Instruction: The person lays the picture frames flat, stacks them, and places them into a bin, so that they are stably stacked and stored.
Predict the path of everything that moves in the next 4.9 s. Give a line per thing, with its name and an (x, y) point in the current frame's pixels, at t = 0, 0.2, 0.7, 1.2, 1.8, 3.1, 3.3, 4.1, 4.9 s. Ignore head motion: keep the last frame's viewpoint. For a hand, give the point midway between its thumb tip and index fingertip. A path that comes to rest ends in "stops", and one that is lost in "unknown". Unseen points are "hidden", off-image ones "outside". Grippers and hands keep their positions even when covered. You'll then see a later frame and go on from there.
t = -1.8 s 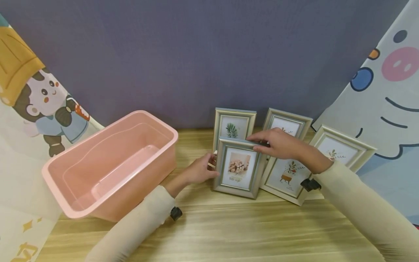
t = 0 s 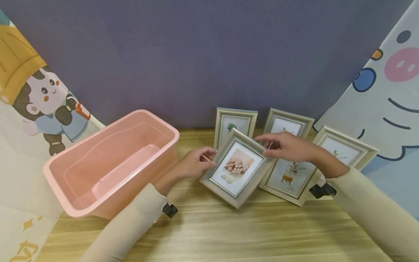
gray picture frame with pink flower print: (238, 167) (233, 170) (229, 174) (225, 182) (224, 186) (230, 179) stops
left hand: (218, 160) (217, 156) (216, 156) (215, 160) (216, 163) (205, 162) (205, 164) (204, 160) (200, 160)
right hand: (261, 147) (261, 150) (259, 156) (256, 163) (253, 165) (263, 165) (263, 165) (264, 165) (262, 168)

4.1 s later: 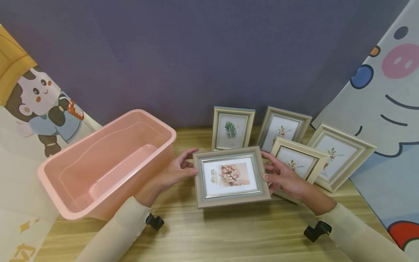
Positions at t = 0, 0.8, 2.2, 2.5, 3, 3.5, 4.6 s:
gray picture frame with pink flower print: (230, 177) (229, 178) (222, 190) (221, 193) stops
left hand: (201, 160) (198, 160) (195, 174) (196, 176) stops
right hand: (262, 164) (260, 167) (251, 182) (250, 185) (249, 186) stops

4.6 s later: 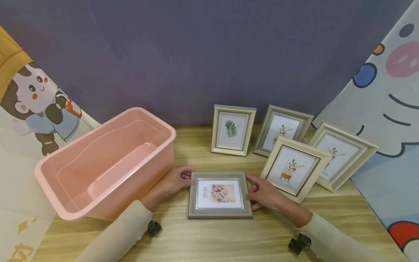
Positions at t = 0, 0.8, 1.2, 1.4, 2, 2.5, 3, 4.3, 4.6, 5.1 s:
cream picture frame with deer print: (289, 169) (289, 169) (289, 169) (289, 169) (289, 169) (290, 170) (289, 170) (294, 164) (292, 162) (285, 161)
left hand: (195, 178) (205, 164) (224, 164) (233, 164) (258, 166) (270, 164) (271, 163) (275, 156) (274, 153) (268, 146)
right hand: (248, 188) (260, 173) (279, 160) (296, 152) (321, 148) (321, 148) (321, 150) (330, 141) (331, 140) (328, 143)

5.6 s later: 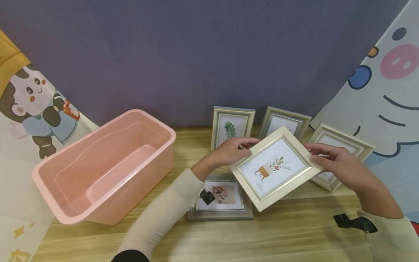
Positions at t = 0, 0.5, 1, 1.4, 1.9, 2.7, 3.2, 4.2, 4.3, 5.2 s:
cream picture frame with deer print: (273, 167) (263, 176) (259, 177) (262, 169) (259, 167) (259, 168) (258, 166) (244, 169) (242, 171) (225, 188)
left hand: (259, 147) (252, 152) (247, 152) (237, 151) (230, 156) (229, 154) (228, 150) (214, 153) (212, 155) (199, 172)
right hand: (311, 152) (296, 162) (292, 163) (297, 160) (295, 161) (296, 162) (294, 163) (276, 165) (273, 168) (256, 184)

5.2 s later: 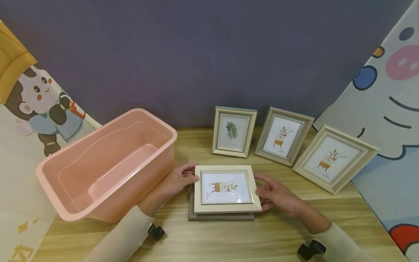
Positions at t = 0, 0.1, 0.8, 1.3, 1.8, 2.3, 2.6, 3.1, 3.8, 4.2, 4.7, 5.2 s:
left hand: (199, 172) (199, 173) (196, 176) (196, 176) (196, 176) (197, 165) (202, 155) (213, 142) (216, 131) stops
right hand: (257, 185) (255, 187) (250, 190) (250, 190) (250, 190) (252, 182) (260, 162) (270, 137) (262, 120) stops

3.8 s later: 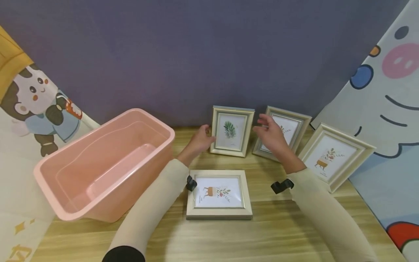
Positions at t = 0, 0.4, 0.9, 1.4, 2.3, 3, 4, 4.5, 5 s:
cream picture frame with green leaf print: (230, 131) (231, 131) (230, 131) (232, 130) (236, 127) (237, 135) (231, 159) (229, 163) (227, 162)
left hand: (213, 130) (214, 131) (214, 132) (215, 131) (218, 125) (221, 125) (220, 138) (219, 142) (217, 141)
right hand: (260, 119) (255, 120) (255, 119) (257, 118) (266, 117) (269, 121) (264, 147) (261, 152) (259, 151)

